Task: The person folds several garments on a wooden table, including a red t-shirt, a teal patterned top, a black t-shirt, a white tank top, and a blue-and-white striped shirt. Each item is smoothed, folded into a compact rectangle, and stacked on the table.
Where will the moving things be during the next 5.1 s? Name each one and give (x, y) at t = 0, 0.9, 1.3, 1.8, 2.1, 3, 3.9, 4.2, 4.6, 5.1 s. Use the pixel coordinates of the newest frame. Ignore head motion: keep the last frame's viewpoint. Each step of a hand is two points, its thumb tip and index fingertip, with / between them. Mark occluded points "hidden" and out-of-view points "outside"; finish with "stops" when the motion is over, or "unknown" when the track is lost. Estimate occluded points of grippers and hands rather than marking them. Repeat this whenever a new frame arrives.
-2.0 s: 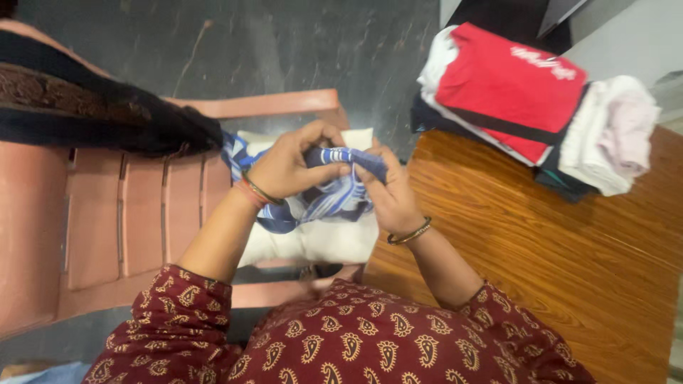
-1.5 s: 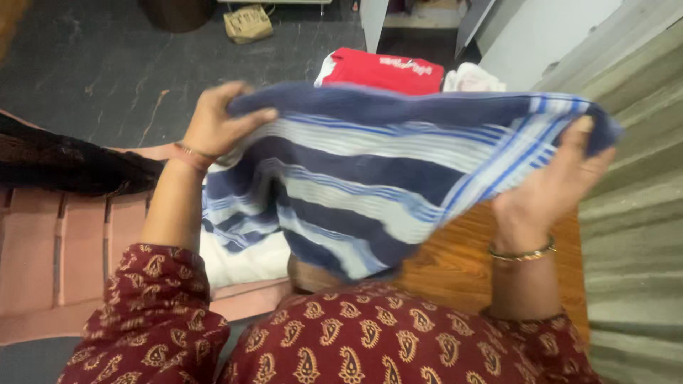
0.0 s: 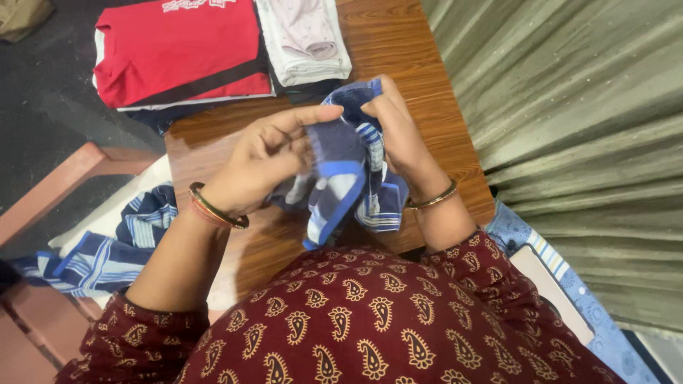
blue-and-white striped towel: (344, 165) (370, 166) (379, 133) (294, 130) (328, 146) (362, 142) (353, 162) (343, 161) (345, 162) (339, 165)
left hand: (312, 153)/(335, 115) (354, 154)/(319, 144) (267, 137)/(273, 116) (110, 85)/(144, 99) (189, 99)/(141, 79) (280, 63)/(229, 47) (245, 127)/(238, 120) (278, 182)/(258, 172) (278, 176)/(260, 172) (274, 210)/(249, 205)
right hand: (367, 102)/(356, 95) (418, 103)/(412, 93) (498, 66)/(501, 50) (507, 61)/(502, 52) (543, 50)/(535, 47) (620, 81)/(619, 64) (351, 220)/(352, 206) (430, 193)/(453, 187) (443, 193)/(451, 196) (427, 219)/(443, 218)

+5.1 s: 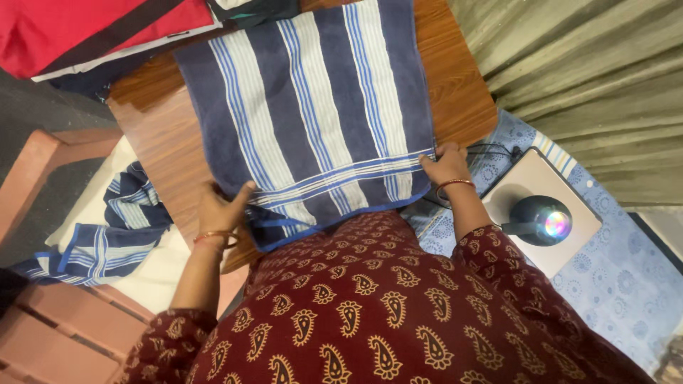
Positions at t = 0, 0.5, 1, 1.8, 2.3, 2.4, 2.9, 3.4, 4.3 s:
blue-and-white striped towel: (312, 119) (317, 114) (320, 134) (293, 94) (297, 97) (295, 102) (346, 94) (326, 106) outside
left hand: (251, 188)/(223, 187) (263, 195)/(227, 180) (223, 198)/(221, 196) (187, 121)/(185, 131) (216, 136)/(204, 145) (211, 132)/(203, 135) (354, 130)/(318, 89) (316, 141)/(287, 135) (119, 10)/(89, 29)
right hand: (422, 159)/(439, 154) (433, 138)/(444, 138) (452, 129)/(443, 119) (402, 46)/(415, 41) (390, 61)/(414, 51) (388, 67)/(394, 64) (380, 73)/(376, 48) (314, 94)/(309, 85) (281, 128)/(267, 91)

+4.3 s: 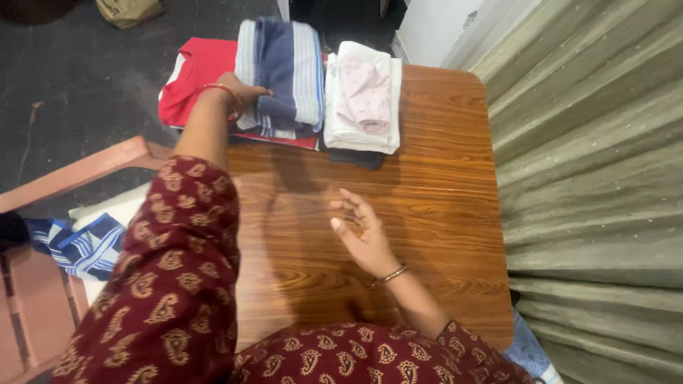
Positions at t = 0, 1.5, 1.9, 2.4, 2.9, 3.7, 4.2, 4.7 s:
blue-and-white striped towel: (280, 77) hidden (331, 65) stops
frayed blue-and-white striped towel: (80, 245) (154, 193) (109, 171) (177, 172) (603, 189) (466, 185) (455, 181) (429, 194)
left hand: (272, 88)/(241, 85) (167, 222)/(167, 218) (138, 169)/(140, 169) (155, 79)/(156, 64) (395, 22)/(378, 11) (413, 141)/(401, 132) (384, 121)/(371, 97) (334, 182)/(321, 192)
right hand: (336, 223)/(341, 191) (152, 211)/(145, 179) (156, 207)/(161, 151) (273, 180)/(277, 163) (549, 186)/(551, 152) (480, 171)/(478, 153) (508, 181)/(495, 173) (477, 177)/(478, 176)

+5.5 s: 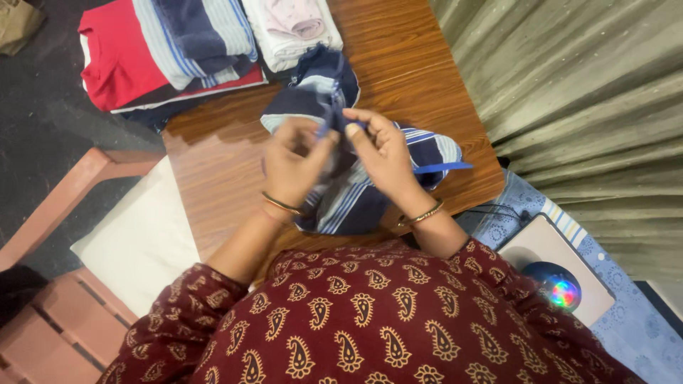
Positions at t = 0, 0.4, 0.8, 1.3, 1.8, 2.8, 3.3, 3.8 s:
frayed blue-and-white striped towel: (347, 160) (357, 163) (407, 149) (369, 91) (356, 82) (339, 181) (327, 167) (327, 176)
left hand: (333, 138)/(320, 133) (343, 136)/(349, 102) (316, 163)/(310, 149) (217, 77)/(182, 60) (171, 43)/(114, 23) (222, 205)/(232, 192) (252, 178)/(230, 180) (266, 195)/(252, 198)
right hand: (351, 132)/(346, 117) (399, 119)/(395, 104) (519, 66)/(521, 47) (602, 34)/(613, 16) (661, 11)/outside (484, 156)/(478, 159) (387, 153)/(407, 124) (377, 157)/(396, 125)

